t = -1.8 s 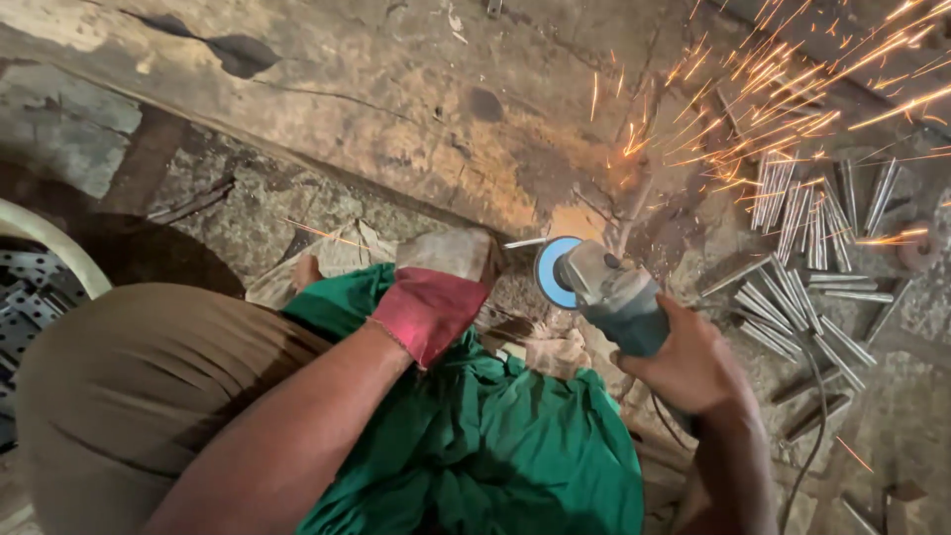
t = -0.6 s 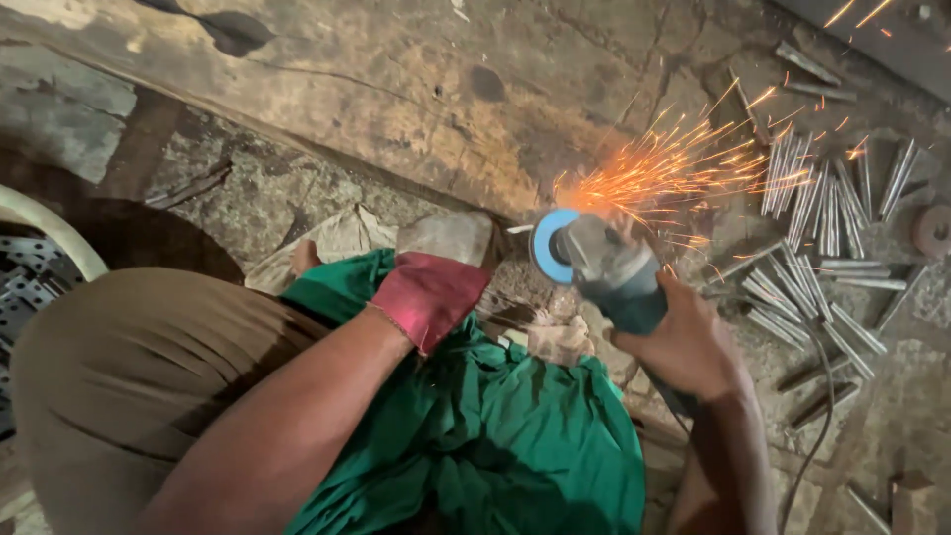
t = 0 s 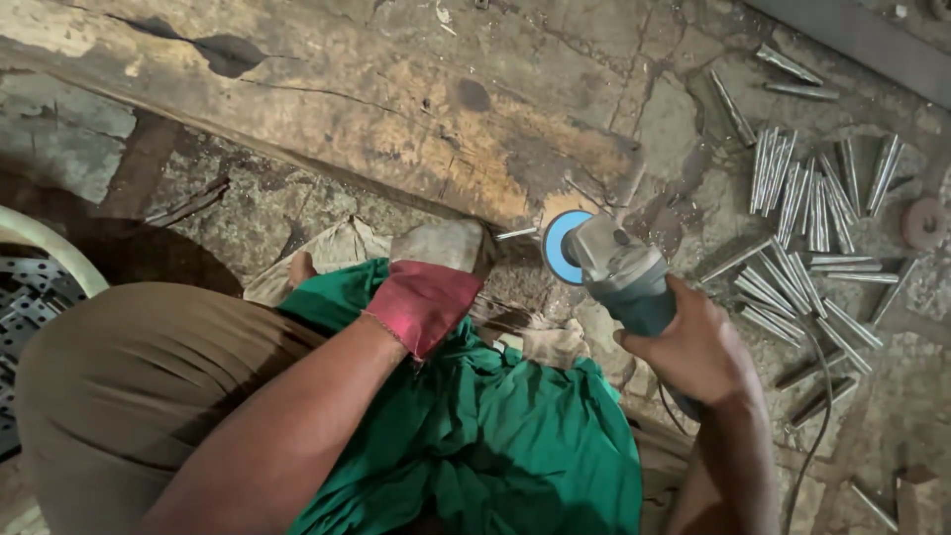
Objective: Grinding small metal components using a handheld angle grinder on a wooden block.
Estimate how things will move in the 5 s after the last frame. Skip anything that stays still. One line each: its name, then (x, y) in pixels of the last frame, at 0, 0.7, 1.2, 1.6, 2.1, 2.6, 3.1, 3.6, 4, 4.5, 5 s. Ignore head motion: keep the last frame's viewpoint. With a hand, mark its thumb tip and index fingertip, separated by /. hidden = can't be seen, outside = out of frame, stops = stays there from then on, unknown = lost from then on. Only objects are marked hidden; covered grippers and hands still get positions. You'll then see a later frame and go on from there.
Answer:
angle grinder with blue disc: (624, 276) (638, 279) (616, 281) (609, 281) (641, 271) (617, 294) (642, 279) (623, 275) (634, 279) (637, 274) (650, 267)
left hand: (451, 305)/(455, 304) (460, 310)/(459, 309) (467, 308)/(464, 308) (452, 322)/(456, 314) (496, 265)/(494, 272) (456, 311)/(454, 317) (468, 288)/(468, 284) (476, 282)/(473, 283) (507, 254)/(495, 256) (455, 278)/(451, 280) (494, 264)/(487, 273)
right hand: (623, 338)/(667, 277) (628, 335)/(674, 278) (609, 335)/(647, 283) (606, 333)/(643, 280) (631, 328)/(683, 270) (622, 348)/(647, 292) (629, 333)/(664, 290) (614, 329)/(639, 288) (624, 332)/(644, 294) (626, 325)/(655, 288) (638, 325)/(666, 283)

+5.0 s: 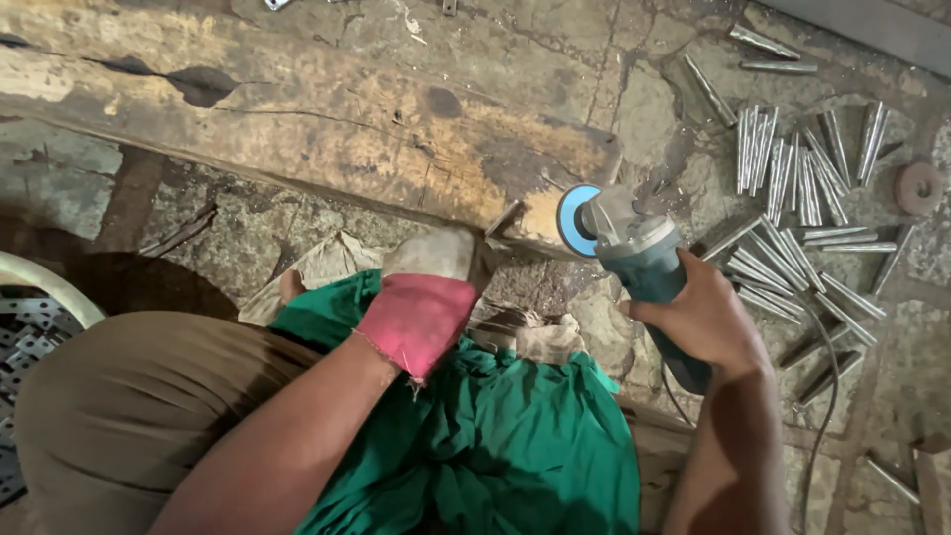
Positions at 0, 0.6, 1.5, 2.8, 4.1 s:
angle grinder with blue disc: (639, 253) (609, 271) (602, 270) (595, 260) (611, 269)
small metal plate with holes: (504, 220) (508, 233) (504, 235) (500, 227) (513, 246)
left hand: (482, 261)/(476, 271) (451, 308)/(452, 311) (422, 348)/(437, 334) (466, 269)/(466, 253) (491, 257)/(478, 267)
right hand: (631, 311)/(657, 267) (607, 326)/(638, 276) (606, 328)/(628, 278) (599, 320)/(630, 261) (618, 330)/(649, 274)

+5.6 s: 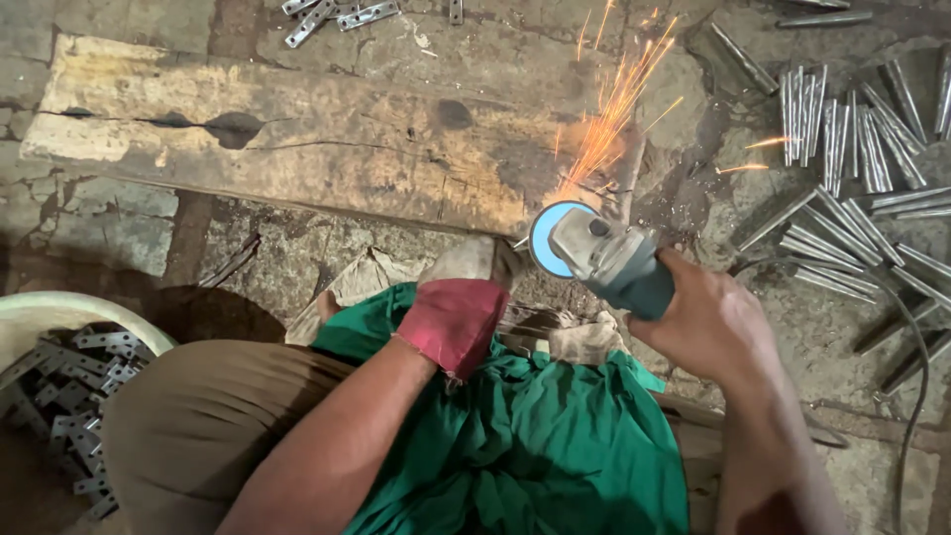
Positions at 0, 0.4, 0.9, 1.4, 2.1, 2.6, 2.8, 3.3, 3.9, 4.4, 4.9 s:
angle grinder with blue disc: (614, 262) (629, 248) (605, 255) (608, 255) (639, 232) (635, 239) (626, 239) (638, 236) (609, 222) (595, 229) (620, 221)
small metal plate with holes: (520, 244) (523, 232) (513, 234) (514, 235) (517, 217) (529, 229) (527, 228) (527, 234) (528, 231) (523, 234) (523, 237)
left hand: (502, 287)/(507, 265) (486, 311)/(488, 311) (477, 312)/(477, 314) (484, 311)/(484, 307) (475, 262)/(481, 257) (484, 263)/(483, 230) (488, 262)/(484, 225) (495, 245)/(481, 234) (493, 249)/(481, 238) (495, 254)/(484, 250) (475, 260)/(465, 260)
right hand: (637, 324)/(658, 266) (634, 306)/(675, 241) (611, 309)/(646, 247) (614, 308)/(637, 262) (639, 293)/(684, 226) (639, 299)/(674, 236) (634, 300)/(664, 246) (641, 296)/(678, 234) (616, 286)/(656, 215) (602, 289)/(642, 222) (623, 282)/(668, 219)

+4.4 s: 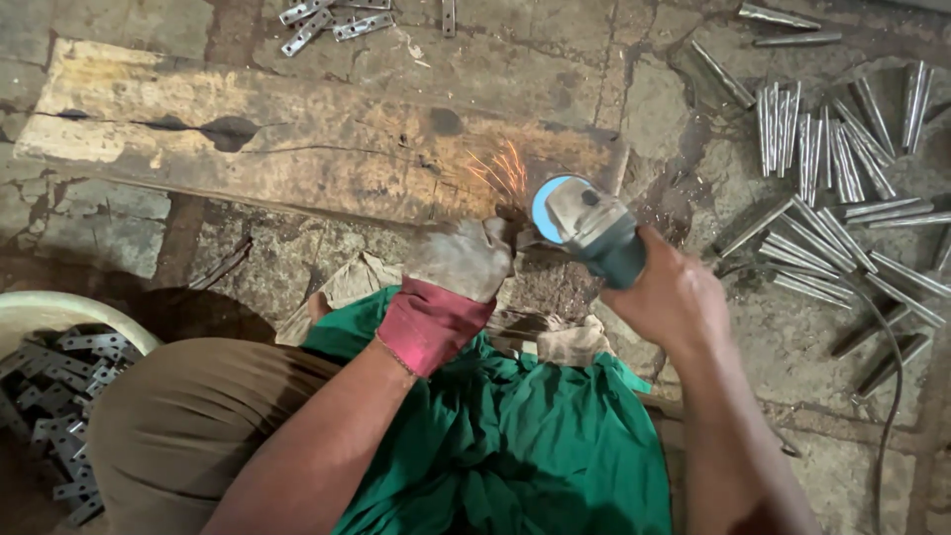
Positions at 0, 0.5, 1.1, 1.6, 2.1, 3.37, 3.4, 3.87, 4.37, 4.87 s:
angle grinder with blue disc: (597, 233) (623, 225) (617, 237) (607, 234) (624, 227) (605, 223) (604, 225) (612, 223) (596, 226) (581, 224)
left hand: (497, 257)/(486, 253) (477, 263)/(468, 263) (477, 268)/(475, 256) (484, 264)/(485, 263) (477, 263)/(486, 257) (479, 274)/(503, 264) (480, 273)/(504, 264) (495, 275)/(509, 272) (507, 282)/(524, 267) (498, 294)/(506, 279)
right hand: (604, 293)/(644, 227) (624, 287)/(670, 224) (623, 300)/(666, 234) (612, 298)/(654, 232) (631, 294)/(675, 226) (611, 290)/(654, 224) (610, 291)/(653, 223) (612, 285)/(660, 223) (604, 287)/(644, 230) (587, 288)/(629, 230)

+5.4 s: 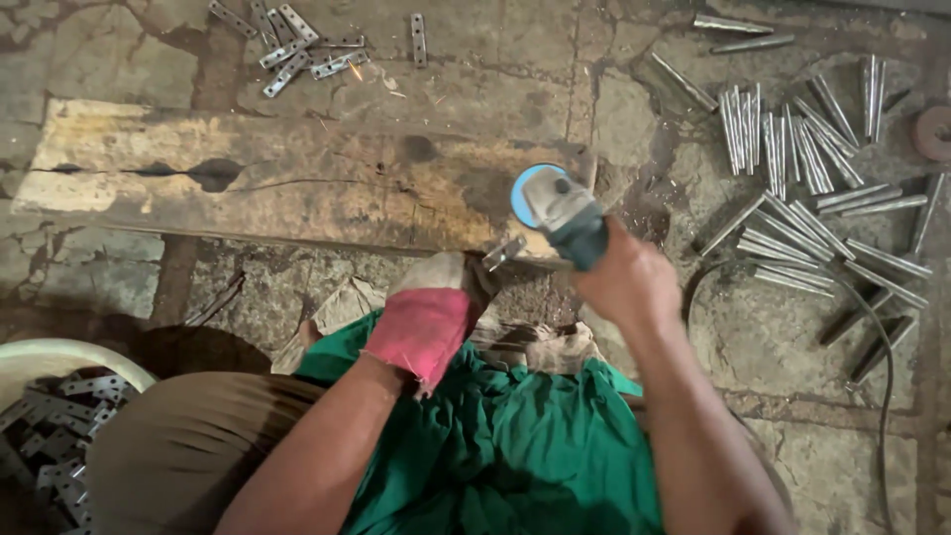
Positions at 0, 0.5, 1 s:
angle grinder with blue disc: (565, 217) (579, 241) (569, 242)
left hand: (477, 278)/(480, 285) (471, 286)/(474, 279) (456, 296)/(462, 288)
right hand: (570, 273)/(612, 226) (594, 302)/(627, 242) (589, 302)/(615, 244)

